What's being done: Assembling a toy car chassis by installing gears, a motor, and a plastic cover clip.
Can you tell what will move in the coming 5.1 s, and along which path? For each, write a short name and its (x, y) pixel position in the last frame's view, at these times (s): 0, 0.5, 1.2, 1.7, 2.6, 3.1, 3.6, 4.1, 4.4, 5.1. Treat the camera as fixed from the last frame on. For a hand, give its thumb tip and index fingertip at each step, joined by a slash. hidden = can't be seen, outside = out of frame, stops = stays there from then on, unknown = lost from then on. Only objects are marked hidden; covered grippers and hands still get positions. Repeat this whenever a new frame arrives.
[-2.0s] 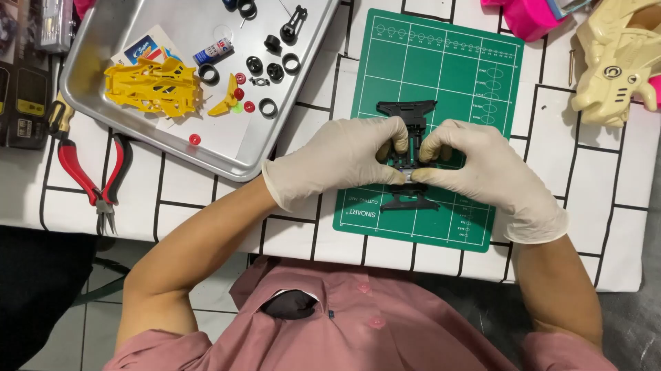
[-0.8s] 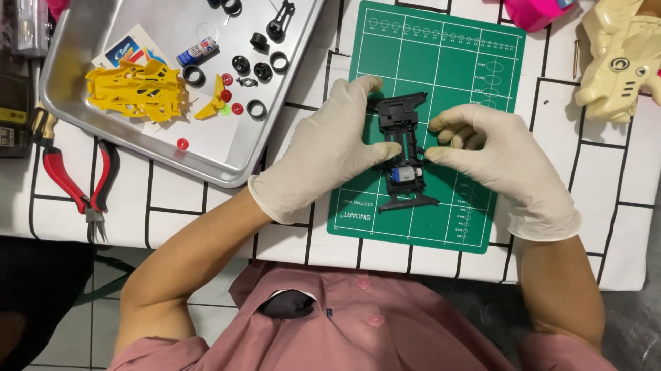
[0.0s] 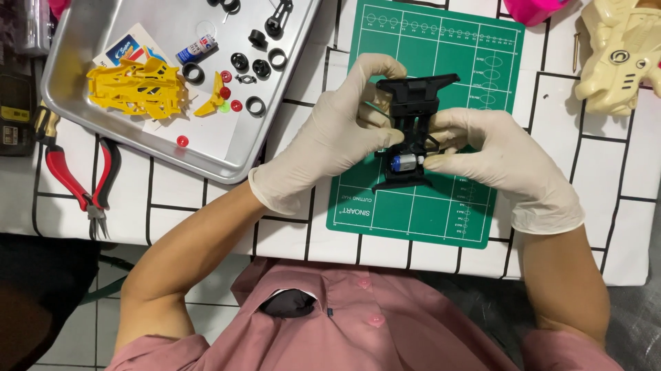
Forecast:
black toy car chassis: (413, 131) (418, 131) (422, 130) (423, 128) (431, 119) (432, 120) (433, 121) (433, 123) (434, 124) (426, 114)
small silver motor with blue cap: (405, 163) (407, 163) (411, 160) (409, 158) (415, 152) (415, 153) (416, 153) (416, 154) (417, 155) (413, 148)
left hand: (394, 140)/(400, 80) (401, 142)/(411, 63) (408, 142)/(405, 111) (407, 138)/(409, 112) (414, 165)/(419, 138) (412, 165)/(420, 137) (412, 166)/(418, 137) (412, 167)/(416, 140) (412, 167)/(415, 140) (413, 160)/(413, 133)
right hand: (425, 165)/(419, 138) (424, 158)/(418, 137) (428, 156)/(422, 135) (427, 155)/(423, 134) (431, 150)/(426, 129) (432, 153)/(429, 128) (434, 152)/(431, 129) (434, 152)/(437, 137) (433, 153)/(435, 136) (428, 154)/(428, 129)

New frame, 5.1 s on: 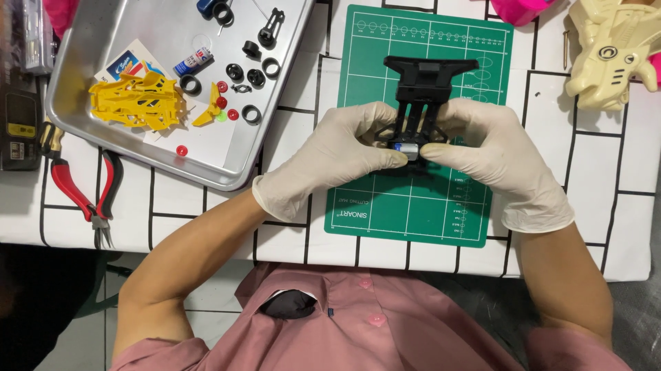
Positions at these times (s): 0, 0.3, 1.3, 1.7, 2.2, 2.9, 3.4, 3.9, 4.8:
black toy car chassis: (417, 116) (418, 118) (393, 102) (392, 106) (396, 110) (398, 114) (401, 118) stops
small silver motor with blue cap: (406, 149) (407, 147) (390, 136) (388, 140) (387, 144) (403, 140) (452, 111) (426, 139) hidden
left hand: (407, 161)/(405, 135) (407, 159)/(400, 141) (390, 115)/(384, 122) (386, 113)/(381, 126) (384, 120)/(377, 131) (388, 124)/(383, 127) (393, 123)/(386, 131) (392, 125)/(392, 130) (394, 128)/(396, 134)
right hand: (420, 155)/(420, 131) (410, 159)/(418, 125) (397, 133)/(390, 112) (394, 126)/(391, 123) (391, 138)/(392, 129) (400, 138)/(404, 130) (455, 108)/(441, 89) (402, 138)/(398, 127) (396, 133)/(397, 125)

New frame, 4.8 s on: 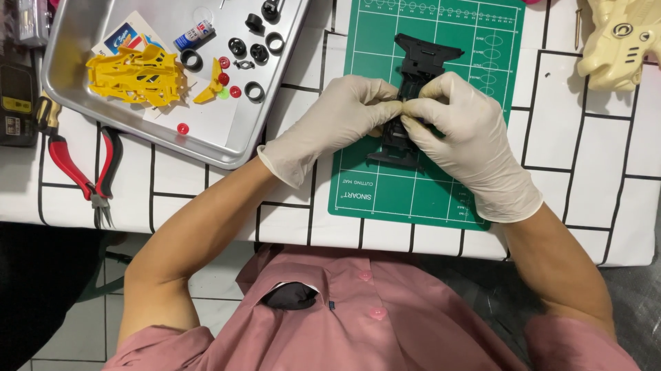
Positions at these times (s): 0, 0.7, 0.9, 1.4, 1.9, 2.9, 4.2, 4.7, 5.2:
small silver motor with blue cap: hidden hidden hidden hidden (456, 101) (415, 125) (407, 130) stops
left hand: (402, 107)/(404, 113) (404, 101)/(406, 104) (406, 101)/(407, 103) (406, 101)/(405, 101) (403, 101)/(409, 105) (404, 113)/(390, 104) (405, 128)/(409, 118) (404, 128)/(402, 125) (402, 119)/(401, 107)
right hand: (404, 111)/(405, 103) (414, 111)/(409, 119) (416, 123)/(413, 131) (422, 125)/(411, 126) (437, 119)/(434, 87) (415, 137)/(421, 120) (414, 134)/(410, 129) (410, 133)/(407, 133) (410, 140)/(414, 128)

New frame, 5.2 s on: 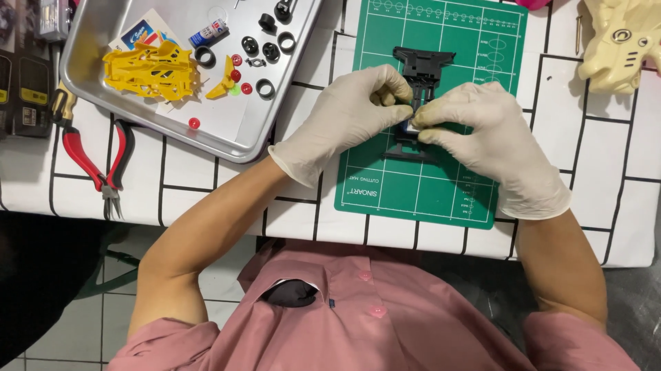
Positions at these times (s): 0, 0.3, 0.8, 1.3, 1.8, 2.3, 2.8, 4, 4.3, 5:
left hand: (407, 115)/(406, 104) (420, 127)/(408, 108) (419, 123)/(407, 116) (406, 117)/(396, 100) (418, 124)/(410, 111) (416, 125)/(412, 113) (416, 131)/(410, 122) (402, 130)/(399, 113) (403, 130)/(400, 117) (405, 133)/(404, 118)
right hand: (414, 136)/(418, 125) (423, 123)/(425, 103) (425, 123)/(423, 108) (430, 112)/(437, 94) (416, 125)/(418, 108) (417, 127)/(416, 118) (414, 129)/(415, 122) (418, 129)/(420, 111) stops

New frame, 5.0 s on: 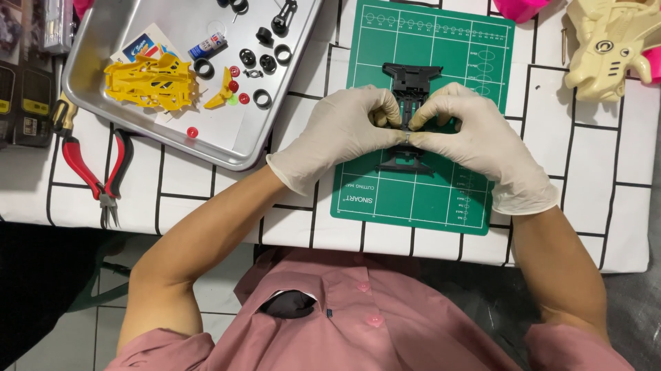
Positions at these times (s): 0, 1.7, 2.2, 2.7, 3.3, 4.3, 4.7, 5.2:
black plastic cover clip: (286, 13) (286, 13) hidden hidden (294, 1) stops
black plastic wheel hub: (248, 58) (248, 58) (248, 58) (248, 58) (248, 58) (293, 54) (410, 107) (399, 109)
thin metal axle: hidden hidden hidden hidden (437, 115) (438, 105) (419, 115) (411, 115)
right hand: (408, 140)/(412, 123) (420, 140)/(421, 130) (421, 131)/(421, 119) (425, 112)/(426, 106) (430, 121)/(445, 97) (445, 103)/(437, 98) (426, 122)/(421, 118) (417, 116)/(414, 116)

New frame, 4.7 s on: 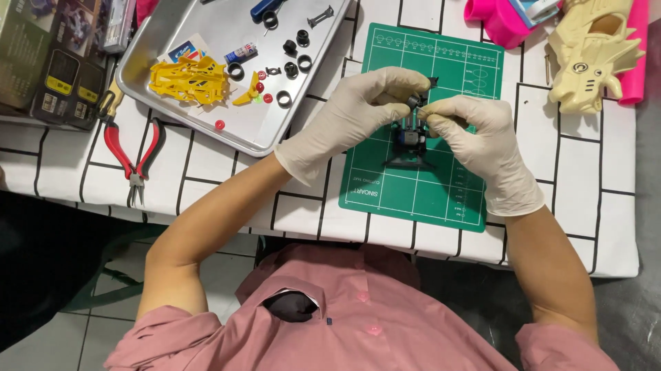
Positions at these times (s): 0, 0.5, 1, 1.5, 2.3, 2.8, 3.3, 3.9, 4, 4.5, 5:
black plastic wheel hub: (414, 101) (404, 108) (403, 112) (403, 113) (402, 116) (403, 119) (404, 115) (406, 120) (404, 119) (399, 119) (404, 118)
left hand: (406, 112)/(425, 89) (407, 112)/(417, 92) (407, 116)/(416, 96) (408, 115)/(416, 97) (408, 120)/(416, 99) (407, 121)/(416, 100) (408, 121)/(411, 102) (406, 122)/(407, 116) (408, 125)/(411, 114) (413, 128)/(419, 115) (407, 123)/(408, 101)
right hand: (427, 117)/(423, 114) (420, 112)/(417, 112) (417, 112)/(415, 114) (415, 112)/(414, 115) (414, 123)/(407, 121) (413, 121)/(407, 122) (415, 122)/(413, 121) (418, 124)/(411, 119) (416, 122)/(412, 124) (412, 127)/(412, 122) (415, 120)/(412, 120)

